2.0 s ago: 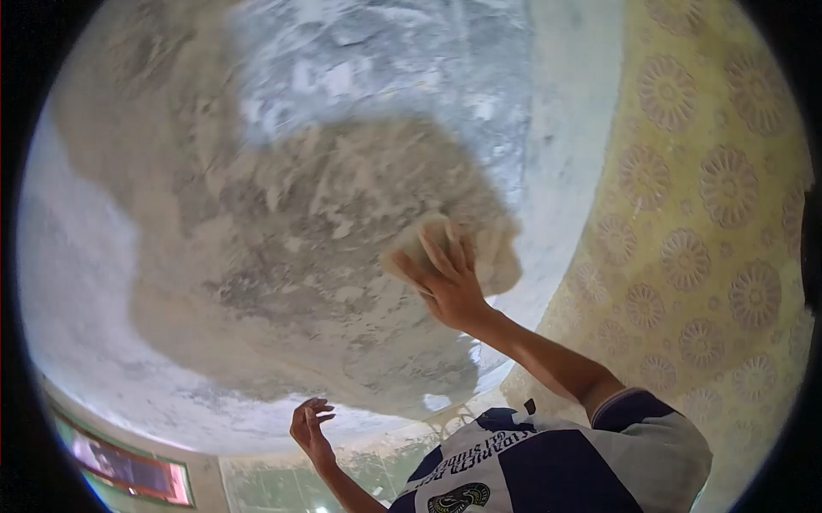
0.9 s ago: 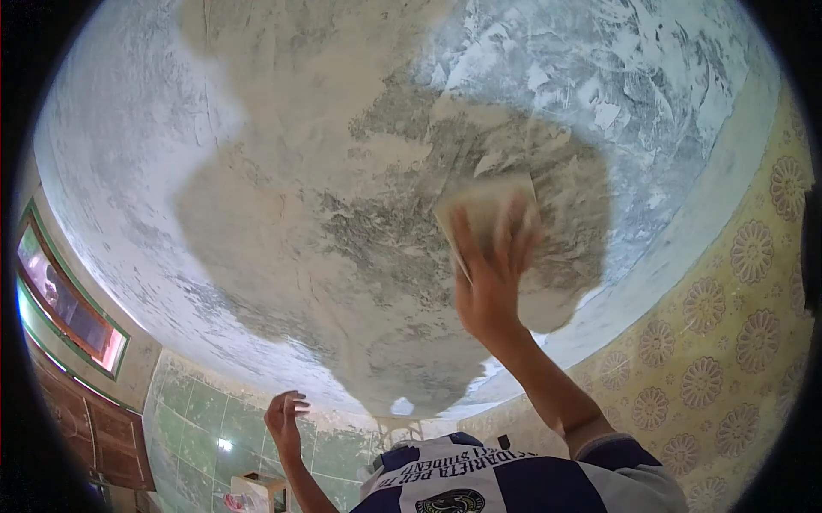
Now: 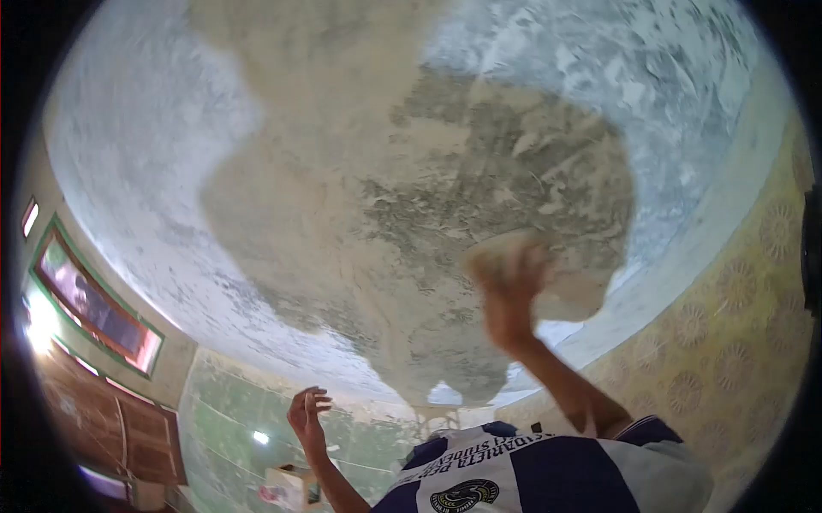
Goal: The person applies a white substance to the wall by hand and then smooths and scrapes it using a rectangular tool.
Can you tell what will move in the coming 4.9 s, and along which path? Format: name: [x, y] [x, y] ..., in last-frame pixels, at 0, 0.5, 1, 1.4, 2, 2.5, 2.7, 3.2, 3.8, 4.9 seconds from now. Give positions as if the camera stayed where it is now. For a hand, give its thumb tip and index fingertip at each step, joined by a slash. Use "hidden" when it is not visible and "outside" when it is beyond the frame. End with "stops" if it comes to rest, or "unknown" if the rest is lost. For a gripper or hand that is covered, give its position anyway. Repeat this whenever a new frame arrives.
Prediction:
rectangular plaster-stained smoothing pad: [506, 259] [595, 260] [630, 252] [584, 289] [578, 261] [487, 285] [517, 302] [453, 293] [424, 275] [342, 304]
left hand: [312, 391]/[319, 385] [364, 351]/[370, 345] [400, 339]/[403, 336] [422, 339]/[424, 334] [398, 353]/[403, 350] [381, 360]/[386, 356] [350, 380]/[357, 374] [305, 418]/[314, 411] [303, 422]/[312, 413] [381, 303]/[368, 292]
right hand: [484, 283]/[469, 257] [565, 278]/[567, 250] [599, 270]/[614, 243] [561, 302]/[564, 277] [553, 290]/[567, 259] [490, 307]/[483, 281] [501, 317]/[489, 295] [450, 314]/[423, 298] [431, 301]/[402, 283] [545, 347]/[537, 341]

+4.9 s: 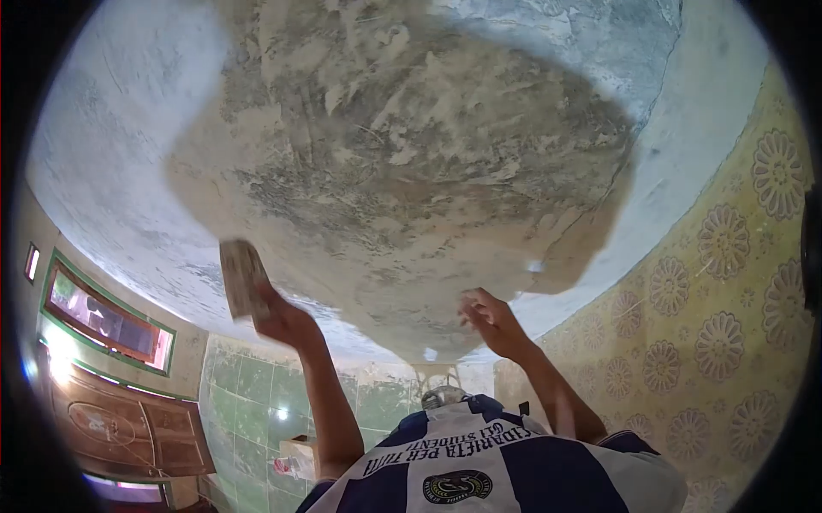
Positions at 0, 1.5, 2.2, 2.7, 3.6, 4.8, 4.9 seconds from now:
rectangular plaster-stained smoothing pad: [242, 278] [361, 240] [320, 270] [269, 247] [254, 257] [365, 331] [359, 323]
left hand: [271, 274]/[268, 265] [402, 245]/[383, 245] [340, 259]/[334, 257] [295, 240]/[276, 248] [248, 244]/[257, 243] [345, 324]/[359, 331] [325, 311]/[337, 320]
right hand: [464, 309]/[461, 301] [634, 280]/[615, 278] [575, 285]/[554, 287] [525, 298]/[510, 295] [491, 303]/[478, 305] [378, 333]/[380, 329] [376, 329]/[390, 331]

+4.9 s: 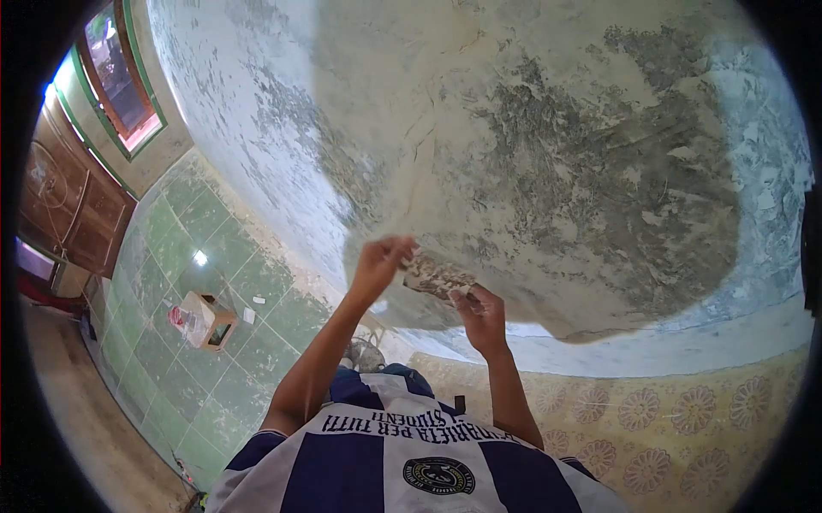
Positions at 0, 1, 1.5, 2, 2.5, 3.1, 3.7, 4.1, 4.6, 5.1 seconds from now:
rectangular plaster-stained smoothing pad: [438, 277] [456, 287] [463, 296] [455, 269] [449, 281] [483, 176] [569, 264] [566, 283] [590, 301] [596, 300]
left hand: [409, 239]/[408, 254] [413, 196]/[353, 128] [400, 192]/[344, 144] [431, 264]/[432, 245] [437, 274]/[434, 268] [482, 199]/[483, 176] [584, 297]/[590, 254] [572, 306]/[591, 277] [588, 315]/[613, 293] [593, 322]/[616, 302]
right hand: [454, 295]/[463, 306] [465, 304]/[477, 316] [472, 310]/[487, 326] [469, 279]/[467, 281] [464, 288]/[464, 290] [496, 318]/[500, 299] [519, 346]/[518, 331] [554, 372]/[551, 363] [615, 373]/[612, 361] [632, 378]/[629, 369]

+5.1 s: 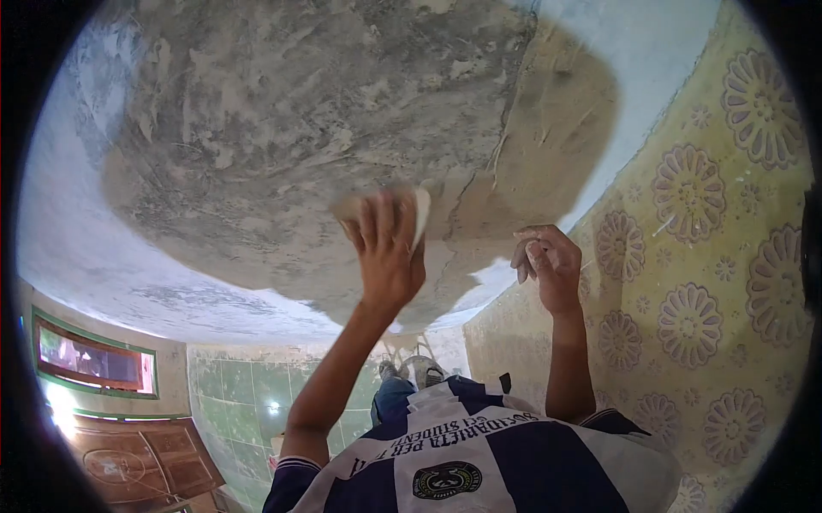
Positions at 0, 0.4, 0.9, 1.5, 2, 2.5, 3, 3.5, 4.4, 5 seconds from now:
rectangular plaster-stained smoothing pad: [383, 218] [414, 242] [413, 258] [338, 256] [287, 260] [234, 260] [224, 256] [322, 247] [414, 263] [417, 250]
left hand: [419, 233]/[407, 194] [437, 264]/[436, 228] [436, 272]/[428, 242] [379, 258]/[353, 237] [328, 256]/[295, 241] [275, 257]/[242, 243] [262, 248]/[225, 241] [367, 253]/[337, 232] [436, 279]/[429, 252] [442, 269]/[430, 243]
right hand: [526, 245]/[516, 236] [540, 247]/[529, 241] [536, 258]/[525, 250] [523, 262]/[515, 253] [498, 258]/[491, 249] [473, 258]/[465, 249] [469, 257]/[462, 247] [499, 251]/[492, 239] [517, 265]/[510, 255] [540, 286]/[534, 273]

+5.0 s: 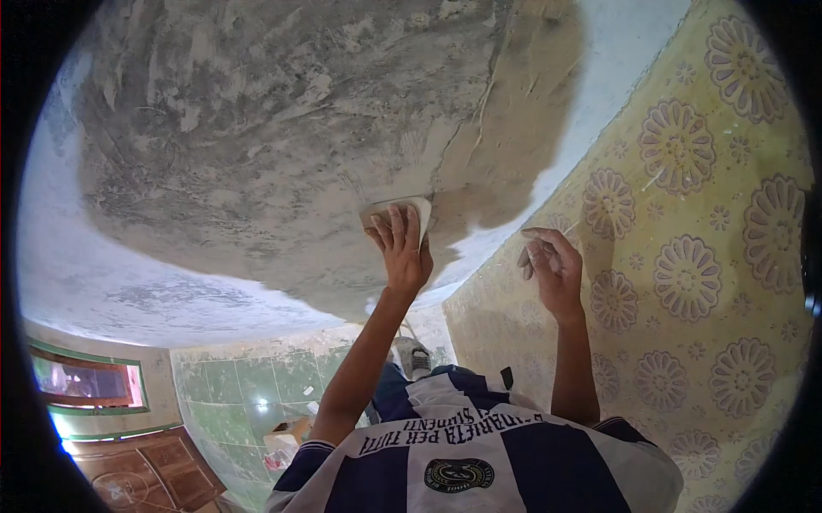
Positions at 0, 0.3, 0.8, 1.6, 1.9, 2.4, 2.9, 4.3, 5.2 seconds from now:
rectangular plaster-stained smoothing pad: [396, 219] [395, 239] [406, 232] [370, 247] [243, 218] [237, 246] [203, 256] [203, 269] [259, 295]
left hand: [423, 238]/[410, 211] [420, 253]/[408, 225] [426, 249]/[416, 221] [384, 260]/[376, 230] [300, 224]/[266, 207] [280, 248]/[249, 237] [242, 257]/[215, 247] [231, 276]/[207, 264] [277, 299]/[258, 285]
right hand: [531, 245]/[524, 233] [541, 248]/[534, 237] [546, 257]/[539, 245] [555, 247]/[547, 235] [526, 245]/[518, 233] [480, 240]/[472, 231] [433, 241]/[427, 232] [306, 287]/[306, 278] [300, 285]/[299, 276]

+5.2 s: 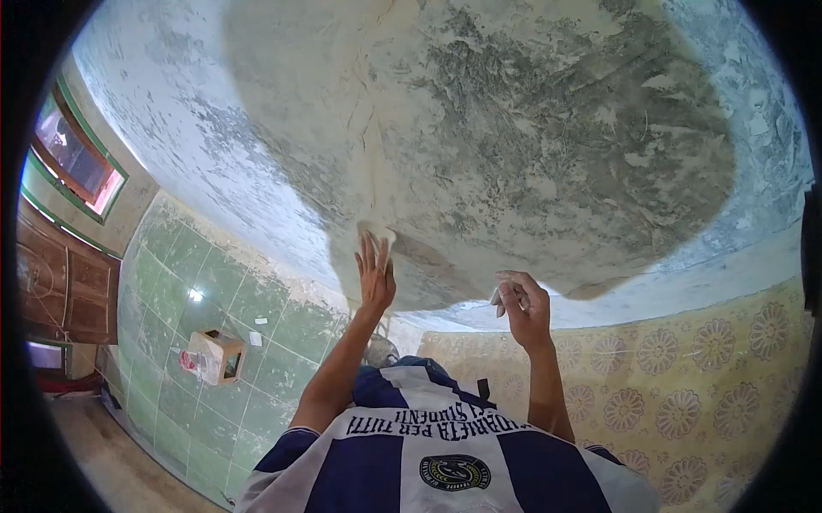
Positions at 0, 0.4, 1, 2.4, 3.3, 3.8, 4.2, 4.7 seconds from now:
rectangular plaster-stained smoothing pad: [375, 240] [370, 237] [326, 312] [440, 300] [465, 251] [523, 242] [556, 246] [604, 242]
left hand: [388, 255]/[384, 231] [384, 251]/[374, 228] [327, 321]/[328, 331] [373, 224]/[349, 223] [372, 159]/[338, 181] [363, 125]/[335, 160] [361, 132]/[335, 162] [354, 217]/[337, 233]
right hand: [503, 286]/[498, 276] [499, 291]/[494, 281] [476, 305]/[470, 296] [444, 308]/[446, 305] [465, 266]/[465, 254] [516, 268]/[516, 266] [546, 269]/[540, 265] [590, 268]/[582, 283]

